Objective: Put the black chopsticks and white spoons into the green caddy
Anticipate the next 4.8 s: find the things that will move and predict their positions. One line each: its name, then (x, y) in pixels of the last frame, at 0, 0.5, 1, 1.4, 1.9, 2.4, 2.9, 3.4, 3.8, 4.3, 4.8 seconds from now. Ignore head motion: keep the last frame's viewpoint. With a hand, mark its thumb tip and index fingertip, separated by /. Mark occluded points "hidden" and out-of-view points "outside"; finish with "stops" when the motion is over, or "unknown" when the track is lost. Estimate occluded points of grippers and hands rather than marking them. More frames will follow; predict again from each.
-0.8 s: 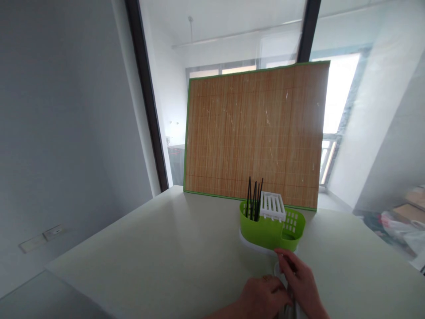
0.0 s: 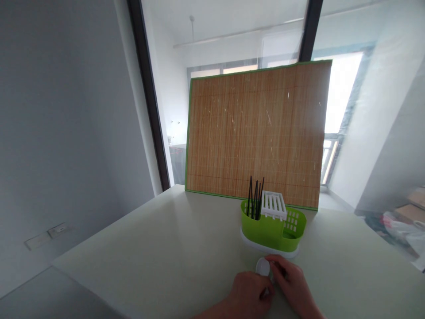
white plastic spoon: (263, 269) (249, 230) (249, 247) (261, 259) (258, 261) (244, 191) (247, 201) stops
white plastic spoon: (278, 307) (278, 307) (278, 307) (278, 307) (278, 307) (278, 307) (278, 307) (278, 307) (278, 307) (275, 294) (268, 263)
left hand: (267, 295)/(273, 296) (247, 251)/(243, 241) (250, 257)/(253, 266) (259, 269)/(260, 276) (255, 256)/(257, 248) (239, 182)/(238, 181) (245, 196)/(243, 198) (245, 209)/(243, 203) (267, 268)/(267, 256) unknown
right hand: (272, 266)/(266, 262) (267, 271)/(261, 263) (261, 281)/(261, 281) (257, 284)/(261, 288) (258, 285)/(263, 291) (263, 280)/(256, 276) (262, 280)/(261, 283) (263, 281)/(262, 286) (270, 272)/(272, 277) (271, 269)/(269, 270) (268, 270)/(269, 267)

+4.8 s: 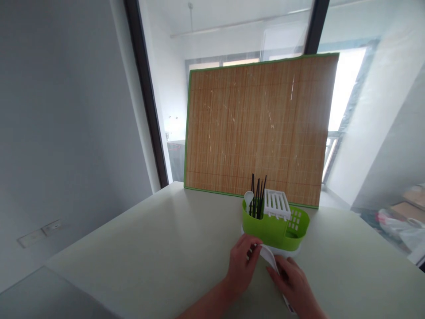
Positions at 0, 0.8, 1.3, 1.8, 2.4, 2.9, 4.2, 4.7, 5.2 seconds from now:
white plastic spoon: (272, 264) (278, 263) (255, 205) (251, 192) (249, 199) stops
white plastic spoon: (300, 277) (300, 277) (300, 277) (300, 277) (300, 277) (300, 277) (273, 260) (270, 262) (248, 221)
left hand: (259, 248)/(263, 247) (271, 251)/(281, 246) (247, 194)/(250, 191) (242, 182)/(244, 177) (247, 196)/(249, 190) (262, 254)/(268, 248) (260, 250)/(265, 243) (269, 264)/(269, 257) (242, 211)/(244, 206)
right hand: (270, 270)/(271, 266) (269, 278)/(270, 285) (267, 278)/(265, 282) (266, 280)/(266, 287) (267, 281)/(266, 288) (274, 270)/(271, 274) (281, 252)/(278, 242) (274, 261)/(272, 252) (266, 269)/(262, 260)

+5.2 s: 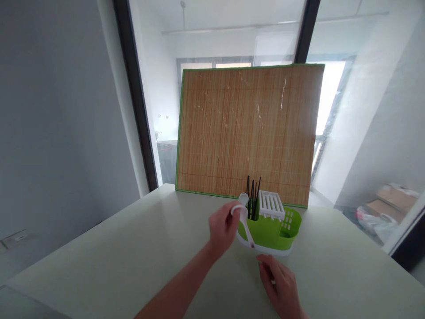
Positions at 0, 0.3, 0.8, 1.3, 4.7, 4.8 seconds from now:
white plastic spoon: (245, 224) (239, 191) (244, 203) (243, 203) hidden hidden
left hand: (239, 214)/(241, 209) (233, 182)/(233, 179) (242, 198)/(244, 192) (239, 210)/(237, 199) outside outside
right hand: (263, 271)/(258, 262) (258, 273)/(252, 267) (256, 272)/(250, 266) (261, 266)/(256, 260) unknown

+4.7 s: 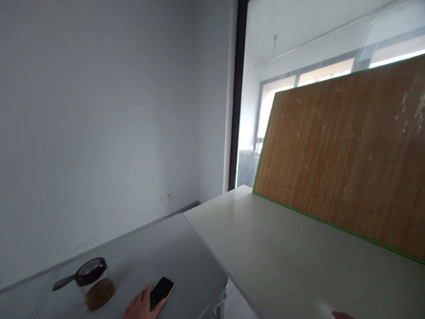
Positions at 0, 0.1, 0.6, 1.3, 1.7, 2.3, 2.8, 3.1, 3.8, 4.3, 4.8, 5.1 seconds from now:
smartphone: (160, 293) (161, 294) (187, 285) (236, 268) (238, 267) (238, 258) (240, 258) (239, 255) (239, 247) stops
left hand: (161, 301)/(148, 289) (163, 303)/(153, 288) (192, 282)/(185, 274) (226, 239)/(248, 254) (229, 240)/(253, 255) (228, 233)/(254, 245) (232, 237)/(254, 245) (228, 230)/(253, 241) (225, 219)/(255, 235) (225, 219)/(253, 235) stops

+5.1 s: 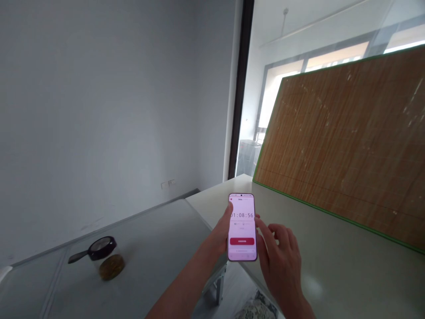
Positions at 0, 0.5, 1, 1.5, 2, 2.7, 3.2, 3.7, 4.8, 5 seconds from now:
smartphone: (242, 227) (242, 227) (242, 226) (241, 225) (239, 224) (234, 222) (231, 223) (229, 222) (235, 226) (235, 226)
left hand: (230, 201)/(254, 213) (229, 200)/(257, 216) (229, 201)/(257, 217) (230, 201)/(256, 213) (226, 198)/(253, 213) (222, 197)/(247, 210) (220, 198)/(245, 209) (218, 199)/(242, 209) (223, 201)/(249, 216) (223, 200)/(249, 214)
right hand: (260, 239)/(258, 221) (246, 245)/(240, 239) (246, 233)/(241, 226) (249, 224)/(241, 221) (247, 229)/(238, 227) (233, 249)/(233, 237) (233, 247)/(231, 241) (248, 243)/(251, 232) (239, 251)/(241, 232) (242, 252)/(244, 235)

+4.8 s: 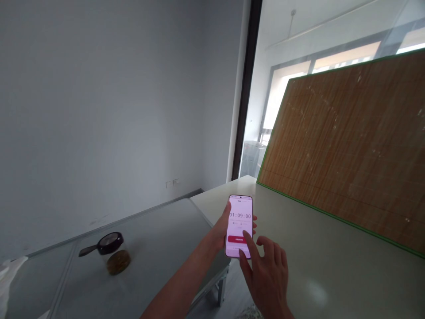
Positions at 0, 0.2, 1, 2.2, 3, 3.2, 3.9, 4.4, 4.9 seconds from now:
right hand: (243, 252)/(245, 233) (246, 254)/(249, 236) (242, 260)/(243, 243) (242, 238)/(239, 236) (241, 239)/(239, 234) (240, 241)/(239, 234) (241, 239)/(238, 234) stops

